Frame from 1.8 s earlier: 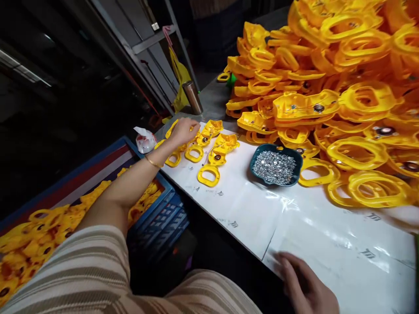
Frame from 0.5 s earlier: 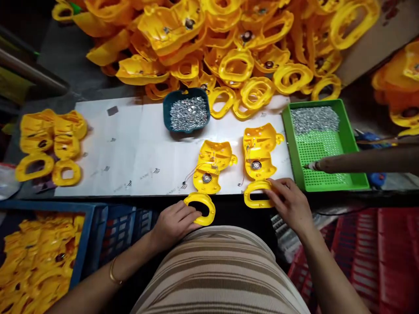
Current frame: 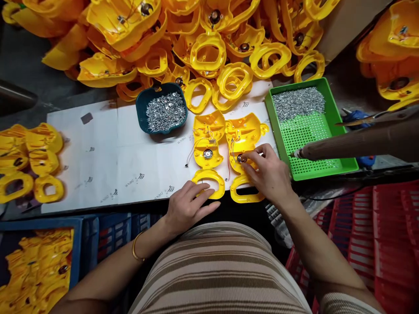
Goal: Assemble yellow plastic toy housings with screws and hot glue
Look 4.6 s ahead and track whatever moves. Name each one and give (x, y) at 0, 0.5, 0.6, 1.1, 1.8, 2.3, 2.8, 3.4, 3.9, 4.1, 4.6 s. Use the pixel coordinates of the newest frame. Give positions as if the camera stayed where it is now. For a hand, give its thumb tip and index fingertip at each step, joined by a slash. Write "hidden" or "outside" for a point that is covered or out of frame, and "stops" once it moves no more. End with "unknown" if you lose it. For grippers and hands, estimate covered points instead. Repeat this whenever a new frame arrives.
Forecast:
left hand: (217, 201)/(213, 191) (224, 176)/(225, 175) (227, 171)/(229, 167) (242, 157)/(237, 157) (237, 162)/(234, 154) (238, 163)/(233, 143) (231, 158)/(236, 142) (239, 158)/(238, 141) (238, 158)/(239, 142) (237, 155)/(237, 139) (228, 168)/(222, 172)

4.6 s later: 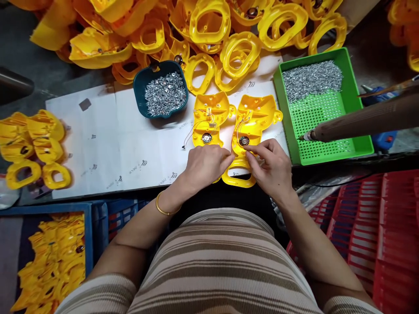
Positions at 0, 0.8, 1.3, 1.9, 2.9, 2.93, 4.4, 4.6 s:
left hand: (234, 154)/(228, 159) (255, 145)/(249, 145) (238, 163)/(238, 158) (239, 182)/(239, 165) (240, 179)/(240, 165) (241, 179)/(241, 165) (208, 132)/(207, 136) (205, 129)/(203, 134)
right hand: (248, 152)/(244, 146) (240, 155)/(240, 152) (253, 155)/(254, 152) (249, 156)/(248, 153) (250, 169)/(245, 156) (250, 170)/(246, 156) (212, 133)/(208, 127) (209, 141)/(205, 132)

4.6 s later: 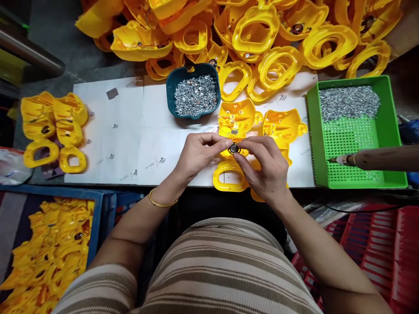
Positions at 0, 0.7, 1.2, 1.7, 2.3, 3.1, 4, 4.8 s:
left hand: (235, 140)/(230, 144) (222, 146)/(222, 118) (219, 152)/(224, 128) (225, 154)/(224, 132) (229, 154)/(228, 131) (188, 145)/(192, 140) (216, 157)/(214, 162) (227, 159)/(227, 155)
right hand: (238, 153)/(236, 144) (233, 147)/(235, 143) (230, 151)/(232, 149) (235, 154)/(233, 149) (237, 154)/(237, 153) (248, 154)/(245, 147) (234, 169)/(231, 162) (238, 155)/(235, 152)

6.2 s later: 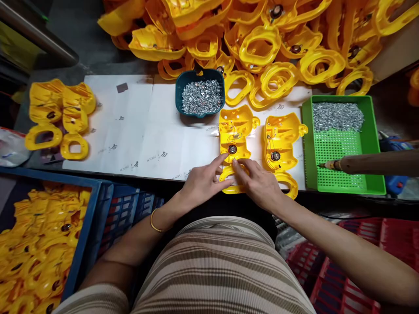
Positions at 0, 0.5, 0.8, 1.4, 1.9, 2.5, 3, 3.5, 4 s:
yellow toy housing with loop handle and wired speaker: (235, 148) (237, 157) (239, 158) (239, 157) (241, 157) (234, 164) (228, 162) stops
left hand: (229, 173)/(227, 149) (236, 143)/(237, 144) (232, 145)/(233, 142) (226, 146)/(234, 143) (243, 134)/(248, 134) (243, 143)/(246, 135) (239, 145)/(242, 145) (237, 145)/(233, 146) (238, 145)/(235, 145)
right hand: (243, 174)/(233, 160) (248, 165)/(244, 152) (245, 139)/(245, 132) (248, 137)/(243, 135) (249, 133)/(245, 131) (249, 141)/(244, 140) (244, 146)/(241, 145) (239, 150)/(237, 146) (244, 147)/(239, 141)

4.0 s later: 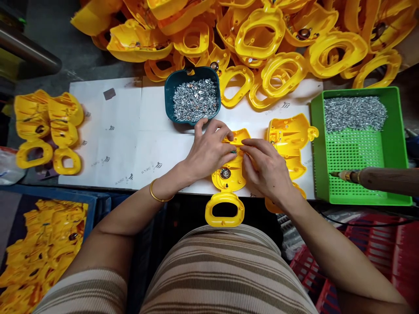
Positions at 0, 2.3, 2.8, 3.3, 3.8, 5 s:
yellow toy housing with loop handle and wired speaker: (228, 174) (227, 182) (227, 184) (226, 182) (226, 183) (228, 175)
brown tape-wrapped electric screwdriver: (383, 181) outside hidden outside outside (345, 125)
right hand: (244, 155)/(238, 148) (396, 183)/(398, 157) outside outside outside (268, 136)/(269, 115)

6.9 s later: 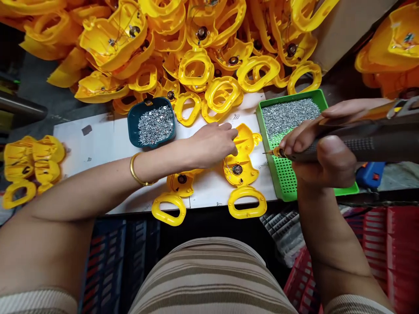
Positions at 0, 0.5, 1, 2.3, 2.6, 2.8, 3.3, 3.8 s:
brown tape-wrapped electric screwdriver: (354, 141) (373, 149) (366, 186) (372, 190) (373, 192) (374, 182) outside outside
left hand: (223, 147)/(228, 154) (228, 153)/(233, 155) (228, 154)/(234, 155) (237, 148)/(241, 144) (237, 147)/(236, 146) (239, 147)/(237, 147) (237, 148)/(237, 149) (239, 151)/(238, 149)
right hand: (323, 137)/(330, 112) (334, 165)/(327, 133) (281, 141)/(257, 138) (295, 120)/(270, 119) (349, 185)/(296, 156) (347, 200)/(328, 141) outside/(381, 114) (377, 95)/(355, 80)

